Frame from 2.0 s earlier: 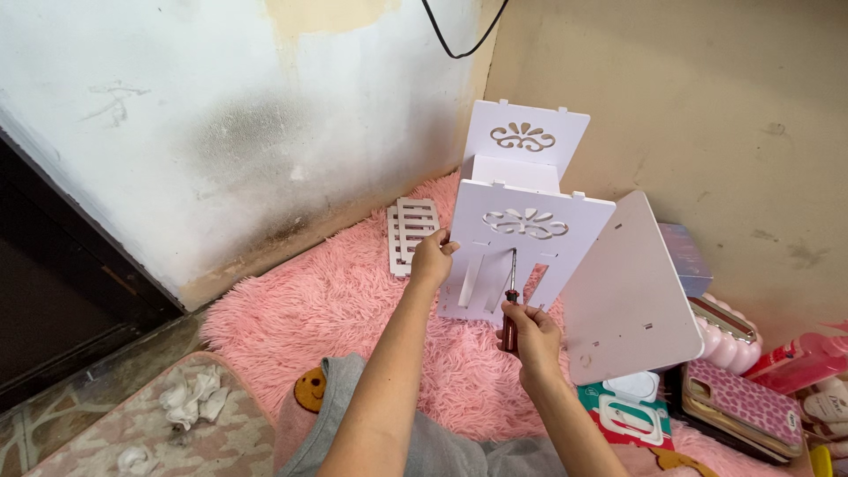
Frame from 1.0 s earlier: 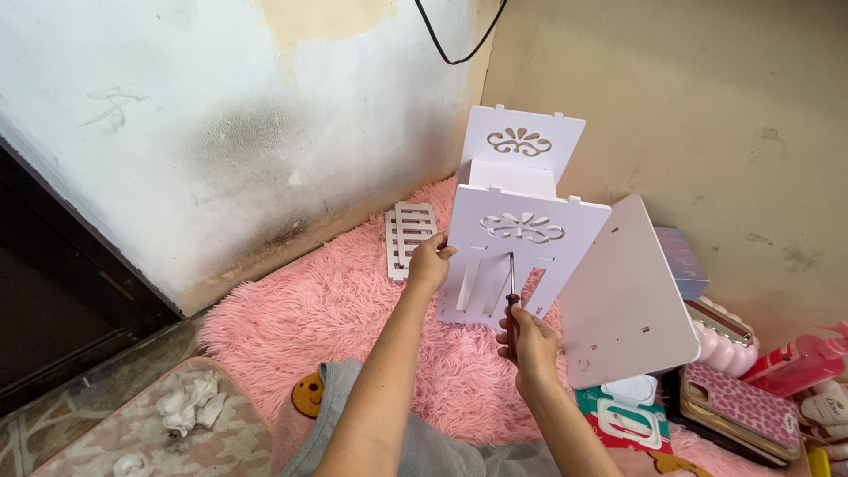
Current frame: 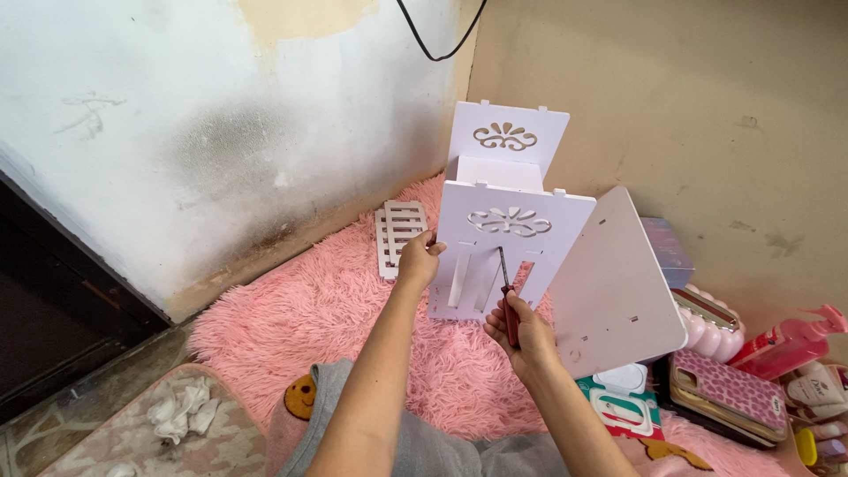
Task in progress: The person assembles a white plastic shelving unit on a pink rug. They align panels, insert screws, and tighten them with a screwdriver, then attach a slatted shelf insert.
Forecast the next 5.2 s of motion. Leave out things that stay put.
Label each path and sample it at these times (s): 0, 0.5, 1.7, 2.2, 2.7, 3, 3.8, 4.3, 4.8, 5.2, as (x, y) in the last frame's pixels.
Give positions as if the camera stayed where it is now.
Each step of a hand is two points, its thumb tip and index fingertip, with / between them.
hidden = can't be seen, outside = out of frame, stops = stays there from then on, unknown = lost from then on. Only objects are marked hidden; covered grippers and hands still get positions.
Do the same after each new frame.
right hand: (512, 295)/(502, 306) (512, 295)/(499, 306) (503, 302)/(499, 312) (504, 303)/(500, 312) (503, 299)/(501, 310) (501, 298)/(497, 309) (496, 302)/(498, 309) (504, 299)/(499, 308) stops

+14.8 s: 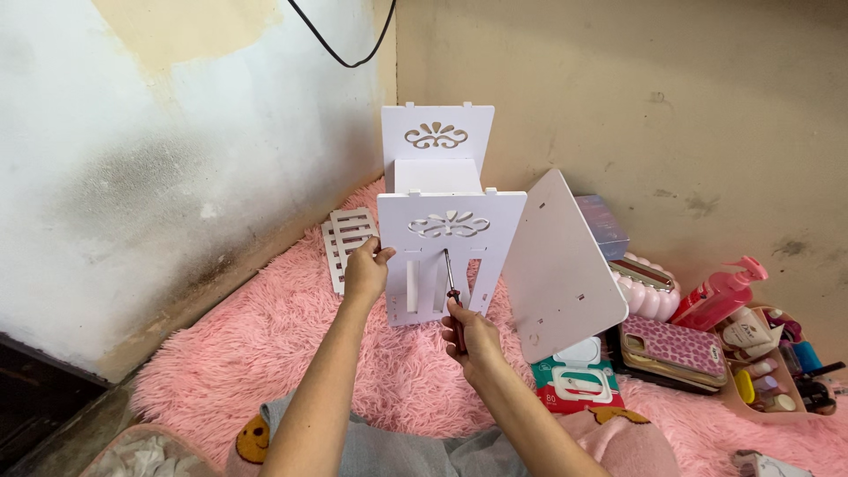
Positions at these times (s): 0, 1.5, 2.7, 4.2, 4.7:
screwdriver with dark red handle: (453, 299) (460, 296) (494, 310) (511, 341) (511, 341)
left hand: (394, 248)/(385, 250) (395, 246)/(387, 246) (393, 244)/(386, 247) (394, 246)/(386, 250) (367, 215)/(386, 233)
right hand: (452, 302)/(451, 314) (468, 294)/(452, 304) (507, 311)/(480, 327) (498, 306)/(517, 293) (493, 254)/(521, 227)

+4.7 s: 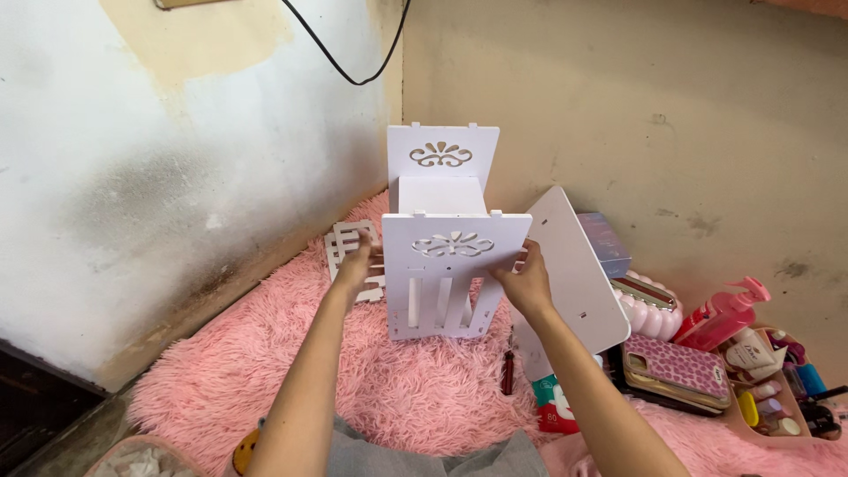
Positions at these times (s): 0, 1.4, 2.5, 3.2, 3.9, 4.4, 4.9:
white plastic shelving unit: (447, 236) (463, 232) (454, 232) stops
screwdriver with dark red handle: (509, 359) (509, 359) (509, 361) (511, 368) (472, 373) stops
left hand: (366, 231)/(385, 248) (426, 233)/(426, 230) (399, 253)/(389, 244) (418, 300)/(411, 290) (408, 299)/(410, 287) stops
right hand: (492, 271)/(520, 244) (529, 252)/(547, 230) (504, 368)/(505, 348) (504, 375)/(519, 369) (477, 395)/(481, 382) (478, 393)/(480, 380) (481, 388)/(483, 375)

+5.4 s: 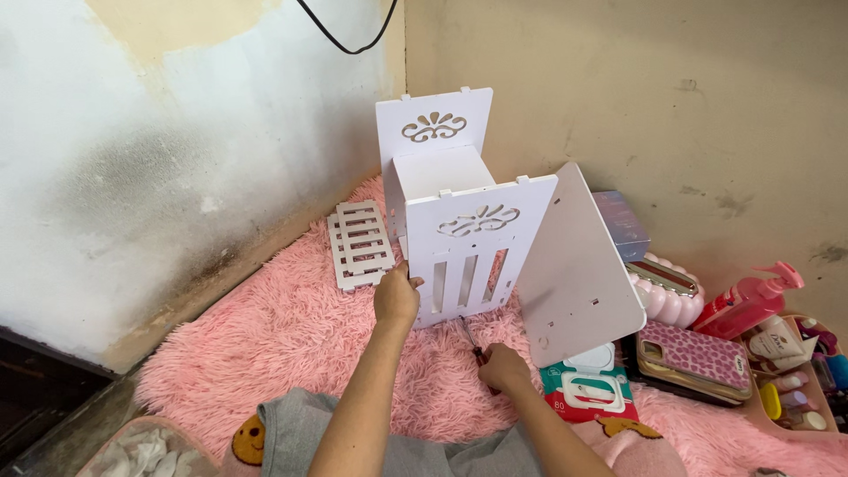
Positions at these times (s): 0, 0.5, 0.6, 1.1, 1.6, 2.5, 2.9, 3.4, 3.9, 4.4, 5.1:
screwdriver with dark red handle: (478, 354) (483, 359) (482, 359) (479, 357) (479, 356) (477, 356) (477, 356) (476, 356) (480, 356) (478, 356) (514, 362)
right hand: (485, 374)/(488, 359) (492, 384)/(496, 364) (491, 383)/(495, 364) (488, 380)/(492, 362) (489, 379)/(493, 361) (486, 375)/(490, 359) (487, 375)/(491, 359) (481, 375)/(489, 363) (484, 376)/(489, 364) (487, 368)/(484, 364) (516, 370)/(509, 371)

